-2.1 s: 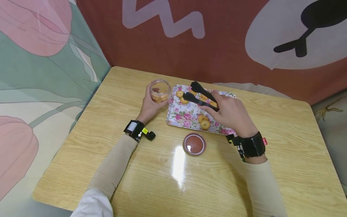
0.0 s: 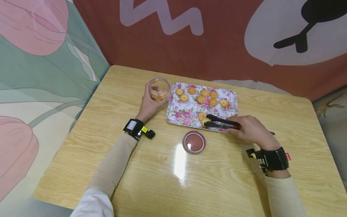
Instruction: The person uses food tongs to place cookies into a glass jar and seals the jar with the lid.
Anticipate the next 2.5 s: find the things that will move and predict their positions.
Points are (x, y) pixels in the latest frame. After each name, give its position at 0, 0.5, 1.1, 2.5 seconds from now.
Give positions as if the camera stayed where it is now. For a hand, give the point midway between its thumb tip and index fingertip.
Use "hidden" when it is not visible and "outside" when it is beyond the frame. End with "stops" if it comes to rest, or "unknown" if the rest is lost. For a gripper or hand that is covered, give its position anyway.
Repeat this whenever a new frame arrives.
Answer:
black food tongs: (227, 124) (227, 122) (222, 112) (177, 85)
round golden cookie: (206, 122) (206, 118) (201, 108) (159, 83)
right hand: (228, 128) (229, 129) (225, 120) (181, 91)

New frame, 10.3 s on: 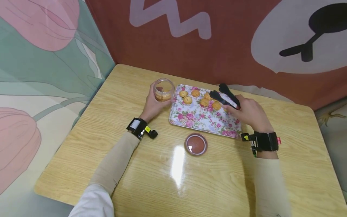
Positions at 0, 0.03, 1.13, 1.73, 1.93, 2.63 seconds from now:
black food tongs: (228, 99) (230, 100) (239, 110) (239, 109) (240, 108) (231, 102)
round golden cookie: hidden hidden (228, 106) (228, 104) (229, 104) (218, 95)
right hand: (231, 106) (232, 106) (241, 114) (242, 114) (242, 114) (234, 106)

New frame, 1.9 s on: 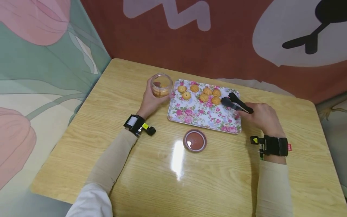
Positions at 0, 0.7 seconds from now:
black food tongs: (240, 104) (231, 98)
round golden cookie: (229, 99) (217, 91)
right hand: (242, 110) (234, 102)

